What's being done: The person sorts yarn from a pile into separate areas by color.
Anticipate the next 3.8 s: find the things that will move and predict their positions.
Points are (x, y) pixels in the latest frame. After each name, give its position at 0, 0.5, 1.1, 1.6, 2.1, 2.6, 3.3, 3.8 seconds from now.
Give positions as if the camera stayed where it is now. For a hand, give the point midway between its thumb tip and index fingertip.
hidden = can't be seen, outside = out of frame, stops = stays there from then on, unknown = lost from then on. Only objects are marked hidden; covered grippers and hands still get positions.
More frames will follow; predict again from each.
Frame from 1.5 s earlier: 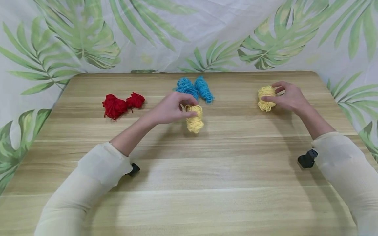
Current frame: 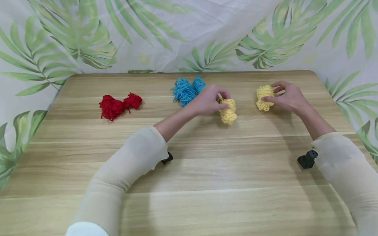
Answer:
small yellow yarn bundle: (228, 111) (233, 109) (236, 106) (240, 105) (245, 105) (248, 104) (248, 101) (251, 100)
left hand: (222, 105) (227, 103) (228, 99) (232, 99) (237, 98) (239, 97) stops

